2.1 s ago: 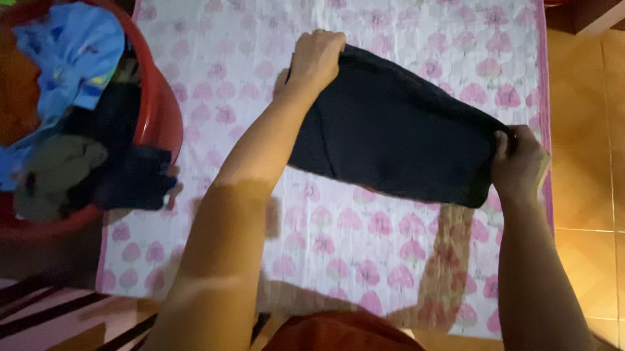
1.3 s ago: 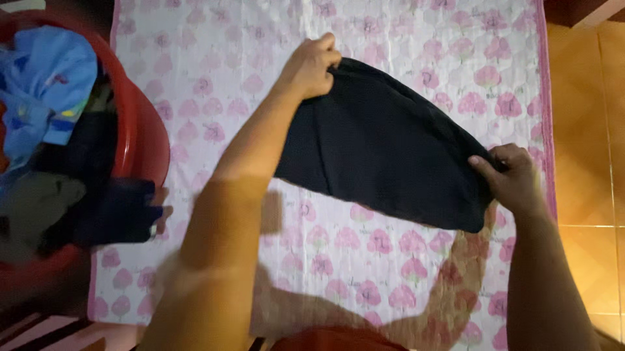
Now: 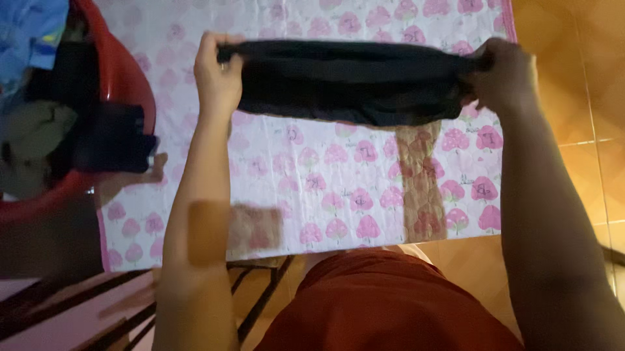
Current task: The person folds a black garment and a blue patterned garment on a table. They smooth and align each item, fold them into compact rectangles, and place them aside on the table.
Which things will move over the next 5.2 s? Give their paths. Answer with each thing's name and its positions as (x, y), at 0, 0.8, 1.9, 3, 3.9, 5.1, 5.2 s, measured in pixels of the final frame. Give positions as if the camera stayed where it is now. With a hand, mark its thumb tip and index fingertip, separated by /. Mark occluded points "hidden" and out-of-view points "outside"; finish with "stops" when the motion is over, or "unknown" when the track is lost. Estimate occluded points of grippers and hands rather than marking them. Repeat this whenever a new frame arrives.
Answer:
black shorts: (347, 83) (353, 113) (345, 124) (362, 127) (360, 131) (364, 119) (365, 119)
left hand: (237, 56)/(233, 40) (275, 177)/(276, 168) (304, 151)/(296, 127) (305, 110)/(287, 79) (311, 112)/(280, 83) (276, 87)/(259, 65) (277, 86)/(258, 62)
right hand: (467, 73)/(473, 63) (462, 141)/(457, 141) (349, 152)/(339, 130) (339, 66)/(335, 51) (315, 84)/(317, 74) (293, 64)/(304, 43) (300, 59)/(305, 29)

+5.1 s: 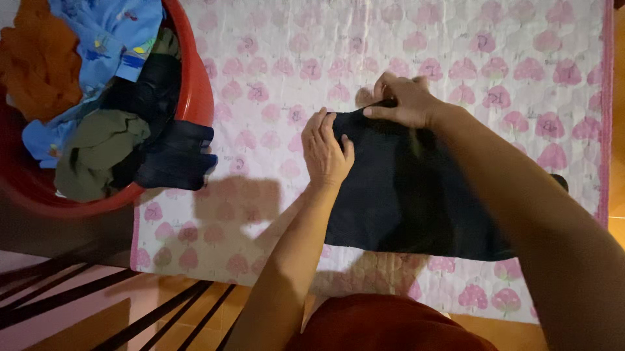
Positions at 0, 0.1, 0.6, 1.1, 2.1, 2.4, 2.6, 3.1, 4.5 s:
left hand: (343, 136)/(332, 115) (343, 136)/(332, 112) (350, 107)/(331, 110) (343, 102)/(329, 98) (399, 148)/(384, 110) (398, 148)/(383, 111) (399, 150)/(384, 111) (396, 159)/(384, 119) (373, 121)/(390, 88)
right hand: (366, 118)/(379, 97) (373, 113)/(382, 84) (386, 113)/(406, 111) (429, 135)/(439, 120) (549, 164)/(550, 184) (533, 168)/(546, 200) (529, 167)/(537, 179) (545, 187)/(549, 204) (459, 174)/(459, 164)

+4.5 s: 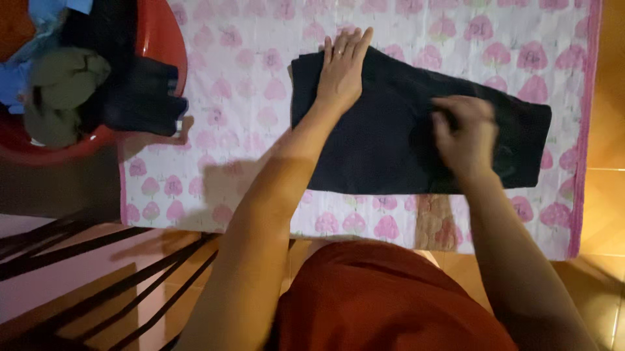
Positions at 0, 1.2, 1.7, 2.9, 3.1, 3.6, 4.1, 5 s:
black shorts: (410, 129) (412, 123) (411, 127) (411, 124) (414, 123) (388, 118) (333, 124) (319, 124)
left hand: (351, 68)/(367, 29) (315, 84)/(320, 71) (375, 121)/(365, 81) (393, 134)/(358, 97) (395, 137)/(370, 96) (392, 141)/(380, 98) (300, 90)/(311, 76) (293, 117)/(259, 103)
right hand: (438, 116)/(438, 104) (357, 122)/(359, 81) (360, 127)/(359, 83) (518, 122)/(517, 123) (525, 118)/(511, 110) (464, 104)/(465, 68) (318, 118)/(351, 68) (345, 123)/(337, 102)

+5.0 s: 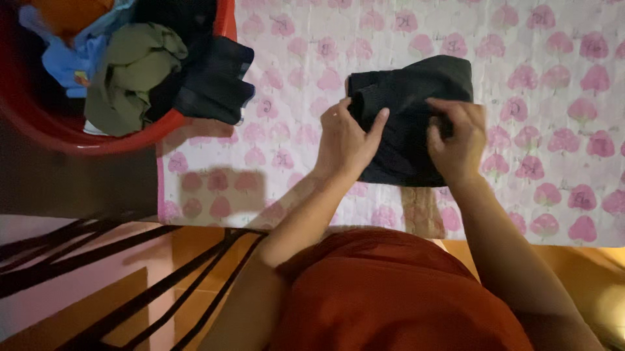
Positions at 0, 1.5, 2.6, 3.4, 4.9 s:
black shorts: (410, 122) (410, 118) (409, 120) (419, 114) (470, 144)
left hand: (384, 114)/(346, 101) (387, 102)/(363, 105) (375, 136)/(341, 136) (379, 112)/(355, 92) (436, 163)/(419, 149)
right hand: (436, 121)/(435, 100) (411, 118)/(434, 71) (427, 65)/(437, 33) (460, 75)/(481, 79) (528, 152)/(523, 141)

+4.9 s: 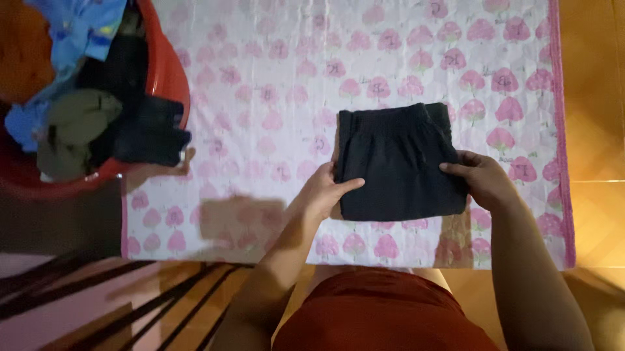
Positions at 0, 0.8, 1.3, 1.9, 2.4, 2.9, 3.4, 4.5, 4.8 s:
black shorts: (400, 162) (421, 116) (444, 24) outside outside outside stops
left hand: (363, 180)/(352, 168) (404, 83)/(390, 52) outside outside outside (415, 61)/(417, 36) (392, 123)/(395, 100) (75, 110)/(57, 94) (69, 108)/(15, 91)
right hand: (444, 167)/(443, 158) (493, 91)/(491, 60) outside outside outside (456, 72)/(487, 28) (403, 126)/(418, 95) (169, 126)/(132, 84) (104, 97)/(50, 52)

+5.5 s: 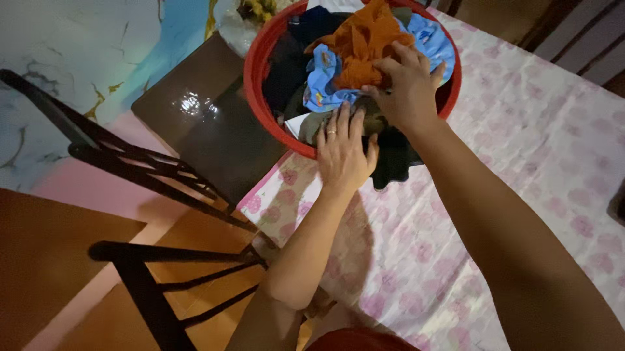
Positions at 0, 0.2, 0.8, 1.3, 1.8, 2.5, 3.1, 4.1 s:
blue patterned shorts: (425, 49) (425, 49) (425, 49) (429, 94) (455, 131) (494, 247) (500, 234) outside
orange garment: (366, 47) (363, 54) (364, 65) (352, 66) (359, 65) (325, 85) stops
left hand: (372, 137)/(359, 107) (373, 134)/(349, 103) (395, 139)/(382, 104) (387, 99)/(378, 75) (341, 83)/(332, 67) (498, 235)/(514, 224) (523, 288)/(554, 275) (534, 229)/(503, 242)
right hand: (364, 90)/(376, 61) (365, 107)/(364, 84) (415, 91)/(438, 62) (449, 142)/(457, 140) (539, 216)/(563, 213) (529, 266)/(540, 252) (528, 291)/(522, 277) outside

